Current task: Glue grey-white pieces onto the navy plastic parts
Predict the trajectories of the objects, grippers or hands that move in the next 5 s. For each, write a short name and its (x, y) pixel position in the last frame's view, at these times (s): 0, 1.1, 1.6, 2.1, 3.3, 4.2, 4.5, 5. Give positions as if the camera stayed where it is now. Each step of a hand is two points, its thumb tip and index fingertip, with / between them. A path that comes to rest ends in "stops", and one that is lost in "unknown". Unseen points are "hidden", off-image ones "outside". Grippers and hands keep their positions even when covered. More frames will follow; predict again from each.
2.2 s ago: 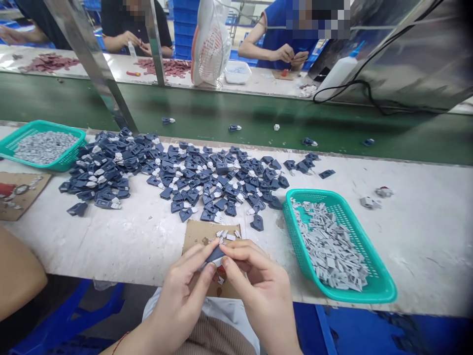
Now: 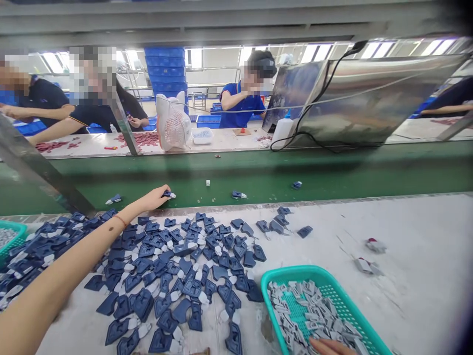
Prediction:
navy plastic part: (239, 194) (239, 194) (239, 194) (209, 203) outside outside outside outside
left hand: (173, 200)/(173, 196) (244, 188)/(242, 186) (417, 273)/(406, 269) (208, 200)/(206, 197) outside outside outside outside

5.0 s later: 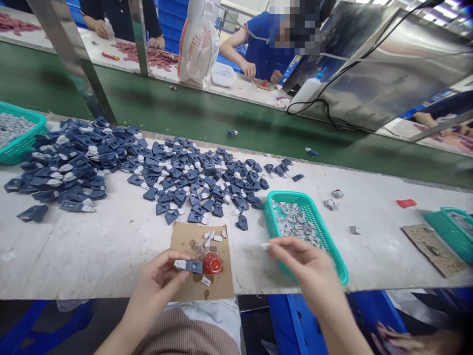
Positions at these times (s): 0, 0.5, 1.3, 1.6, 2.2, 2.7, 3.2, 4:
navy plastic part: (191, 266) (190, 263) (200, 269) (196, 272) (203, 283) (214, 285) hidden hidden
small grey-white piece: (265, 246) (220, 264) (211, 266) (206, 268) (215, 278) (223, 276) hidden hidden
left hand: (190, 267)/(190, 262) (188, 267)/(191, 262) (196, 271)/(200, 268) (192, 273)/(197, 273) (205, 278)/(206, 278) (213, 279)/(226, 273) (216, 265)/(258, 260) (162, 111)/(157, 105)
right hand: (268, 244)/(268, 246) (220, 257)/(223, 264) (214, 260)/(216, 266) (208, 262)/(212, 269) (218, 256)/(201, 253) (229, 249)/(199, 246) (235, 242)/(201, 238) (290, 212)/(281, 213)

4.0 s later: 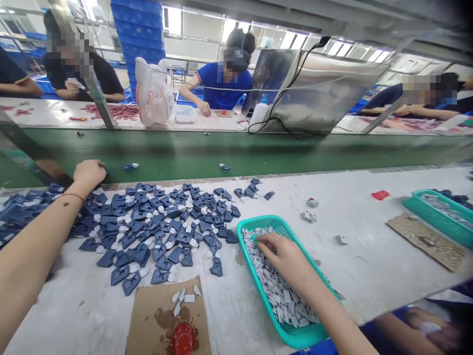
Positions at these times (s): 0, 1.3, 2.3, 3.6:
navy plastic part: (131, 167) (108, 244) outside outside
small grey-white piece: hidden (210, 314) (175, 351) outside
left hand: (118, 163)/(114, 158) (126, 245)/(129, 233) outside outside
right hand: (260, 241)/(253, 242) (213, 315)/(207, 316) (171, 349)/(180, 341) (168, 354)/(178, 349)

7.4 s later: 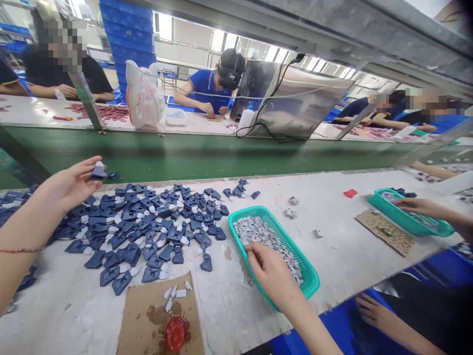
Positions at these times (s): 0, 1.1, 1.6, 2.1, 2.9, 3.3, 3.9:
navy plastic part: (98, 172) (92, 343) outside (68, 330) outside (113, 354) outside
small grey-white piece: hidden hidden (226, 276) (207, 295) (172, 332) (171, 328) (171, 335)
left hand: (97, 168)/(104, 159) (101, 321)/(112, 304) (103, 336)/(117, 318) (73, 316)/(91, 293) (121, 339)/(131, 319) (124, 341)/(131, 322) (133, 352)/(131, 346)
right hand: (250, 249)/(241, 253) (236, 242)/(230, 239) (221, 284)/(224, 269) unknown

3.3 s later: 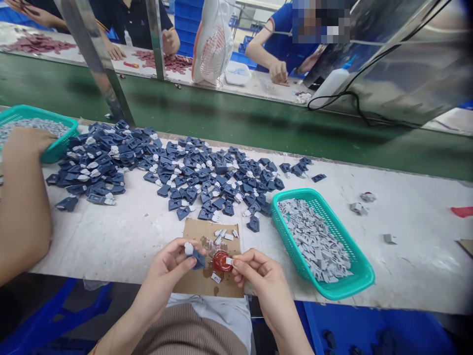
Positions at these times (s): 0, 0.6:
navy plastic part: (195, 256) (203, 263)
left hand: (197, 253)/(197, 244) (203, 262)/(201, 259)

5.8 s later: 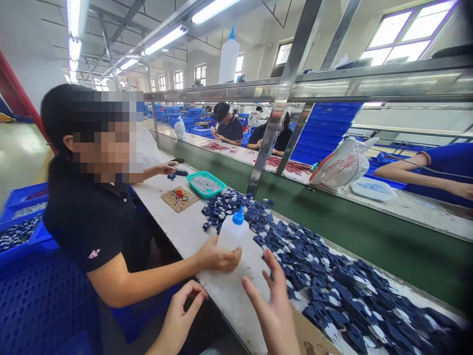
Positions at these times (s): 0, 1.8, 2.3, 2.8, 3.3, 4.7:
navy plastic part: hidden hidden (453, 290) (453, 290) (453, 290) (388, 251)
navy plastic part: hidden hidden hidden (278, 285) (265, 289) (277, 293)
left hand: (205, 290)/(206, 300) (243, 297)/(241, 303) (244, 285)/(246, 290) (278, 289)/(285, 289) (269, 292)/(269, 290) (404, 263)/(396, 255)

